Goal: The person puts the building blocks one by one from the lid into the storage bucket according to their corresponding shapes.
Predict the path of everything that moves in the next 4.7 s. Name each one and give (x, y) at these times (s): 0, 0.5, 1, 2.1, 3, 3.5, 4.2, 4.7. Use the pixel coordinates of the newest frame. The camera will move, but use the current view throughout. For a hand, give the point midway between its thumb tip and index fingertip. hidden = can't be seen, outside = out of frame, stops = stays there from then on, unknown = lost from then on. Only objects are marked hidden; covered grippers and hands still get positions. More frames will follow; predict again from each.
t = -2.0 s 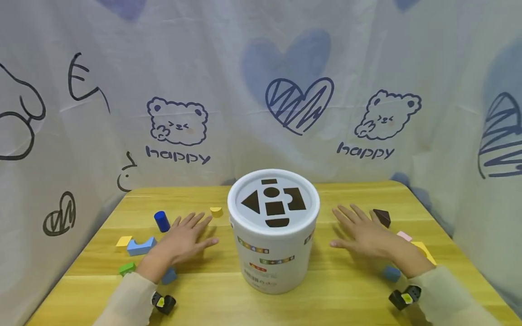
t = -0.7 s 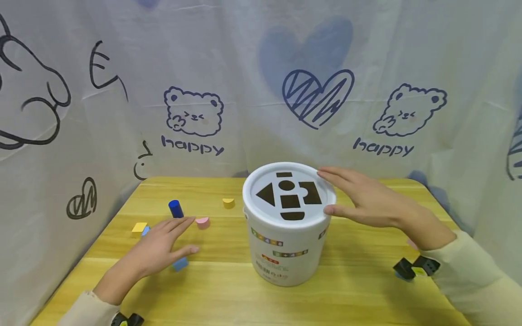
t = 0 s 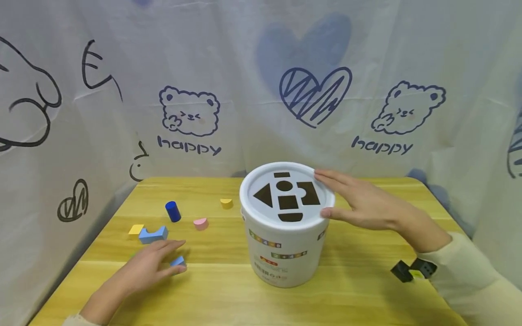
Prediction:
light blue rectangular block: (178, 264) (178, 264) (178, 263) (195, 236) (223, 183) (255, 164) (282, 162) (287, 171)
left hand: (189, 249) (190, 251) (187, 258) (205, 229) (229, 181) (260, 163) (284, 162) (288, 172)

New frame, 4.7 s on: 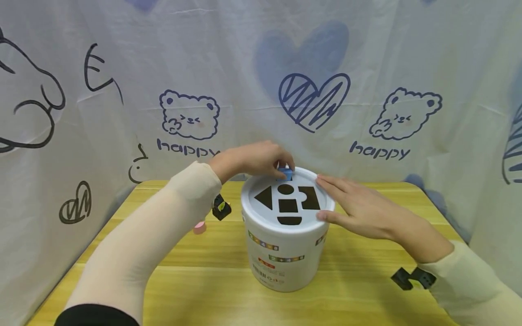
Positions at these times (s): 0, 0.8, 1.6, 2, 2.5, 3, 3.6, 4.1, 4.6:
yellow semicircle block: (225, 207) (225, 207) (225, 207) (225, 207) (225, 207) (225, 207) (226, 208) (222, 200) (221, 188)
left hand: (286, 175) (262, 163) (235, 184) (230, 193) (228, 199) (229, 201) (230, 204) (226, 197) (226, 187)

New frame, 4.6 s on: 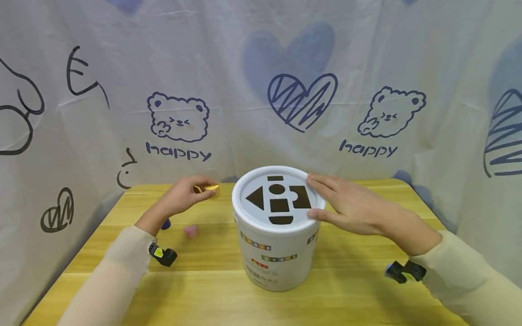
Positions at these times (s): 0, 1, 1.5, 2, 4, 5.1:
yellow semicircle block: (212, 190) (242, 183) (271, 196) (282, 210) hidden hidden
left hand: (218, 189) (246, 183) (274, 195) (286, 211) (225, 198) (201, 217)

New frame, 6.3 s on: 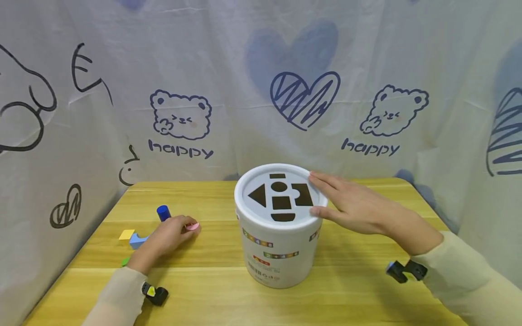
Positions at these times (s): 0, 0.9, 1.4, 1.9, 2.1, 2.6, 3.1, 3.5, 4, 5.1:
pink semicircle block: (193, 227) (196, 217) (201, 208) (222, 197) (239, 198) (277, 209) (285, 213) hidden hidden hidden
left hand: (200, 224) (203, 217) (208, 208) (227, 199) (242, 199) (276, 209) (285, 213) (283, 213) (259, 203) (198, 188)

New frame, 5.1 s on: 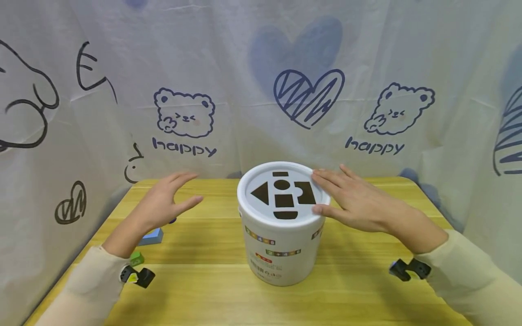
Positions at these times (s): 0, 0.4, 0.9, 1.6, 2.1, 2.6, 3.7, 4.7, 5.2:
dark blue cylinder block: (172, 219) (172, 219) (172, 219) (171, 215) (172, 211) (182, 203) (231, 178) (281, 165) (290, 173)
left hand: (202, 185) (186, 188) (176, 196) (175, 207) (177, 205) (186, 196) (222, 169) (275, 161) (283, 168)

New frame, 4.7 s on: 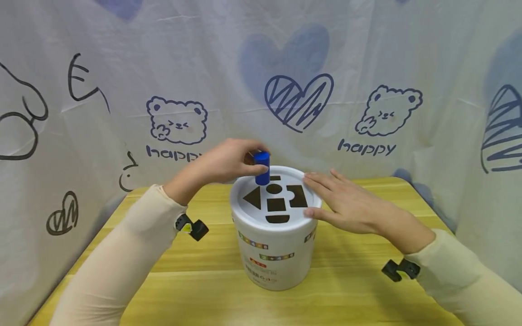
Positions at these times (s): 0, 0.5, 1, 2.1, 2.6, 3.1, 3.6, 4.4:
dark blue cylinder block: (262, 168) (273, 176) (274, 184) hidden hidden hidden hidden hidden
left hand: (266, 164) (275, 171) (276, 184) (227, 181) (203, 188) (179, 204) (165, 219) (157, 235)

